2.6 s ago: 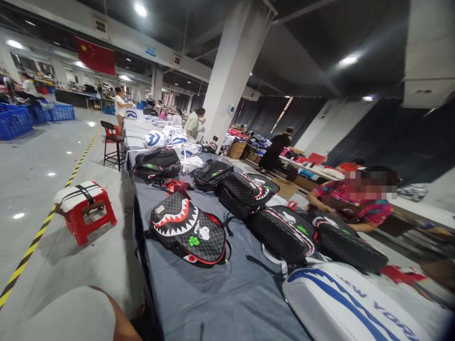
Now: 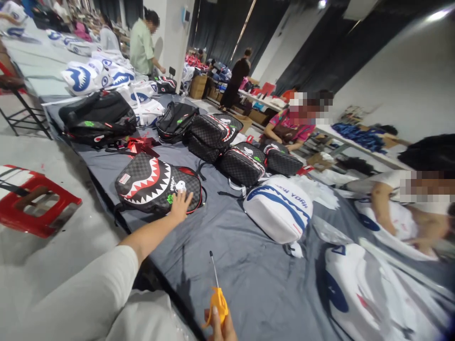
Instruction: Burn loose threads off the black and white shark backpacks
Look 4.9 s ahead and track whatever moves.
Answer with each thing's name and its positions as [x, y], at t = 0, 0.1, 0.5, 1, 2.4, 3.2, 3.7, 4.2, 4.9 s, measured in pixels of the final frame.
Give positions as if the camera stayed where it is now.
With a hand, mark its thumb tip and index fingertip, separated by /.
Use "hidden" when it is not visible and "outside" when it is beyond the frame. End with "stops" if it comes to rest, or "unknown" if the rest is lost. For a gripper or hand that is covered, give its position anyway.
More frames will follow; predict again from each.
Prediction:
black checkered shark backpack: [156, 188] [154, 185] [195, 189] [214, 239] [214, 248] [209, 245] [227, 243] [232, 245] [232, 244]
orange air blow gun: [218, 303] [220, 302] [228, 296] [240, 299] [227, 256] [272, 275] [270, 335] [273, 323] [212, 312]
left hand: [190, 216]/[191, 196] [188, 209]/[186, 197] [194, 175]/[191, 173] [192, 248]/[191, 243] [179, 225]/[182, 238] [202, 306]/[217, 273] [215, 251]/[215, 252] [212, 247]/[210, 233] [203, 227]/[197, 236]

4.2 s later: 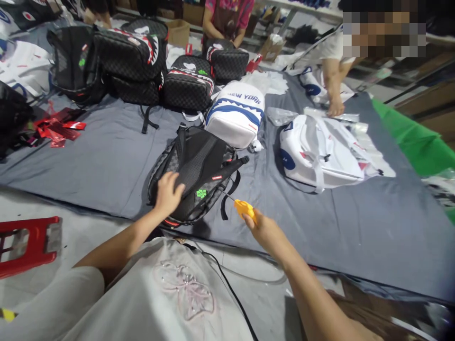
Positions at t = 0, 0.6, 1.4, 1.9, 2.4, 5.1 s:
orange air blow gun: [244, 208] [204, 228] [211, 228] [215, 256] [197, 241] [229, 194]
left hand: [182, 186]/[177, 176] [169, 175]/[168, 186] [166, 172]/[176, 182] [169, 173]/[175, 182] [176, 174]/[174, 185] [202, 171]/[200, 175]
right hand: [243, 216]/[244, 215] [201, 233]/[204, 235] [207, 235]/[210, 238] [209, 258]/[210, 261] [196, 250]/[197, 252] [228, 203]/[231, 207]

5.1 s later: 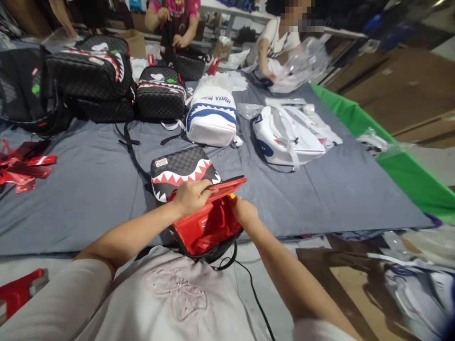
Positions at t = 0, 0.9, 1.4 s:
black checkered shark backpack: [196, 199] [237, 187] [253, 174]
left hand: [208, 186]/[206, 189] [252, 246]/[254, 247] [250, 223]/[255, 215]
right hand: [234, 206]/[237, 208] [207, 223]/[209, 216] unknown

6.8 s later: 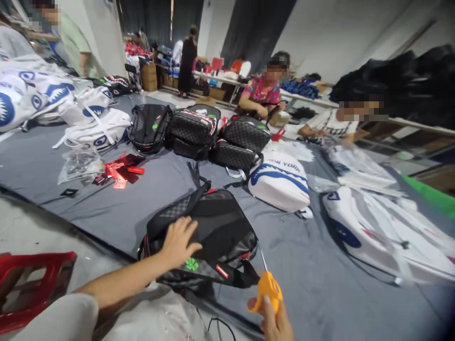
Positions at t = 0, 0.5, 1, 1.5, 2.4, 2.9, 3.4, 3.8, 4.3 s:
black checkered shark backpack: [201, 239] [202, 240] [202, 236] [201, 233] [214, 225] [216, 225] [222, 229] [224, 227] [226, 226]
orange air blow gun: hidden [250, 233] [213, 238] [260, 255] [279, 285] [234, 312] [215, 293] [232, 292] [243, 309]
left hand: [199, 248]/[198, 226] [181, 214]/[182, 223] unknown

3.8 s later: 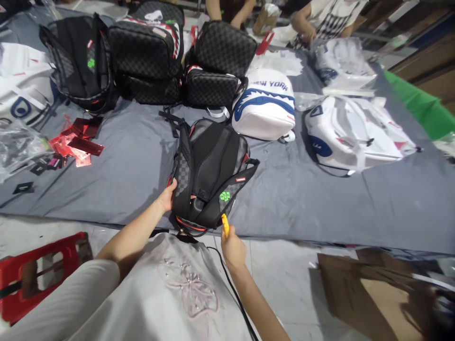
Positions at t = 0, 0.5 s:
orange air blow gun: [225, 224] [235, 234]
right hand: [223, 230]/[226, 231] [233, 242]/[235, 245]

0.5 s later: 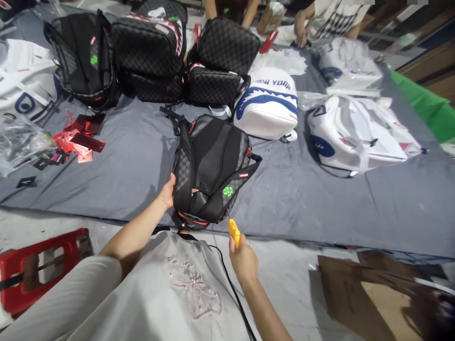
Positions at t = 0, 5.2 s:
black checkered shark backpack: [211, 170] [224, 127]
left hand: [171, 173]/[192, 180] [236, 191]/[234, 187]

